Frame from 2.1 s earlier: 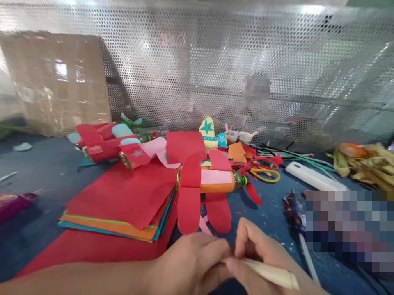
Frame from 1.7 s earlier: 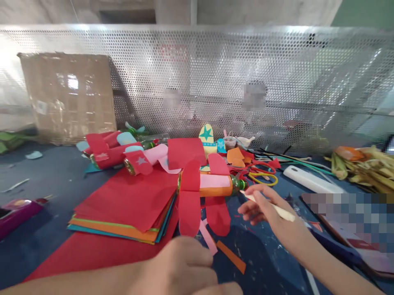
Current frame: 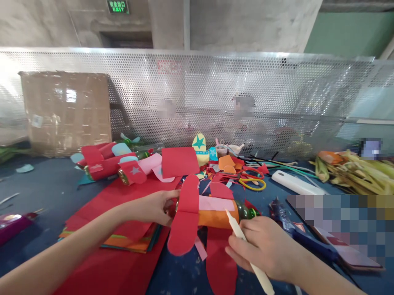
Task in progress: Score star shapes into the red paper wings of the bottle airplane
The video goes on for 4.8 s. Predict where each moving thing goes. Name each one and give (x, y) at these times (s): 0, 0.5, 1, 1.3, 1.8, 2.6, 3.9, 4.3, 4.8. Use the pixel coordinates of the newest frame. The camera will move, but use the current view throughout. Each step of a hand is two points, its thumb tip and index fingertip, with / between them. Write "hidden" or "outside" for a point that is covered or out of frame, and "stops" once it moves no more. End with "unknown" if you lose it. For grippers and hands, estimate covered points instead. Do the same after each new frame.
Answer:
cream white marker pen: (249, 252) (244, 235) (249, 221) (249, 220) (252, 225) (248, 229) (245, 232) (257, 229) (258, 239)
bottle airplane with red wings and orange-pink body: (209, 211) (212, 202) (211, 203) (212, 203) (214, 205) stops
right hand: (230, 243)/(236, 249) (228, 235)/(231, 238) (232, 214)/(233, 218) (231, 211)/(241, 218) (235, 213)/(243, 221) (233, 221)/(243, 229) (228, 224)/(239, 231) (239, 221)/(250, 228) (238, 229)/(250, 238)

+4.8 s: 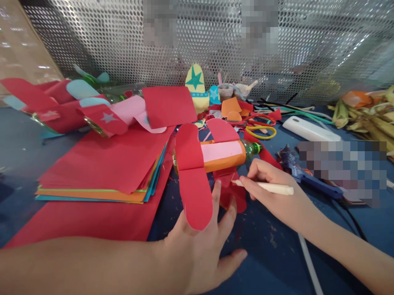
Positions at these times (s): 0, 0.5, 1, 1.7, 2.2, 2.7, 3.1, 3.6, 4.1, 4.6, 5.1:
cream white marker pen: (263, 187) (262, 196) (258, 189) (253, 178) (254, 178) (260, 179) (269, 183) (275, 185) (279, 184) (275, 184) (275, 186)
right hand: (240, 178)/(254, 186) (238, 187)/(251, 196) (236, 180)/(249, 189) (232, 171)/(243, 176) (233, 170)/(243, 176) (240, 173)/(252, 179) (249, 177)/(262, 183) (253, 181)/(268, 188) (255, 179)/(271, 186) (252, 179)/(266, 186) (253, 182)/(266, 188)

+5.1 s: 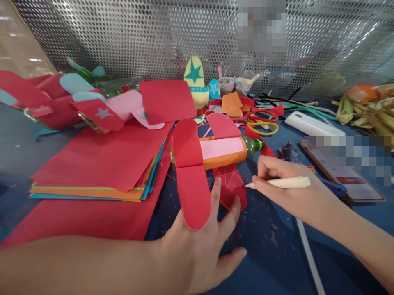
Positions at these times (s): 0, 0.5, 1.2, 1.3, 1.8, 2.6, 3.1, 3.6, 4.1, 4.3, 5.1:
cream white marker pen: (278, 184) (274, 184) (257, 180) (255, 180) (246, 178) (250, 174) (246, 176) (310, 175) (273, 172) (269, 172) (268, 166)
right hand: (254, 179)/(267, 186) (252, 180)/(266, 187) (236, 175)/(248, 180) (233, 175)/(245, 180) (226, 173)/(236, 177) (229, 168)/(241, 174) (226, 170)/(238, 176) (280, 152)/(287, 172) (257, 164)/(263, 172) (254, 168)/(259, 171) (260, 157)/(267, 170)

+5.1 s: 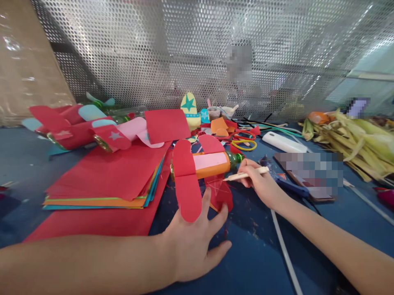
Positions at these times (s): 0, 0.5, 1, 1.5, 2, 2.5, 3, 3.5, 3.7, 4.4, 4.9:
right hand: (240, 167)/(246, 177) (235, 169)/(241, 177) (234, 171)/(241, 176) (233, 171)/(239, 176) (236, 173)/(243, 178) stops

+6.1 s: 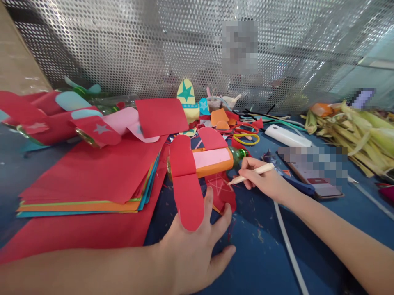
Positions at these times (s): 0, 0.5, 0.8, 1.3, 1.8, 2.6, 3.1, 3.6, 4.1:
cream white marker pen: (251, 174) (250, 174) (253, 174) (243, 177) stops
right hand: (236, 170)/(245, 177) (236, 169)/(244, 176) (239, 163)/(243, 175) (231, 174)/(236, 177) stops

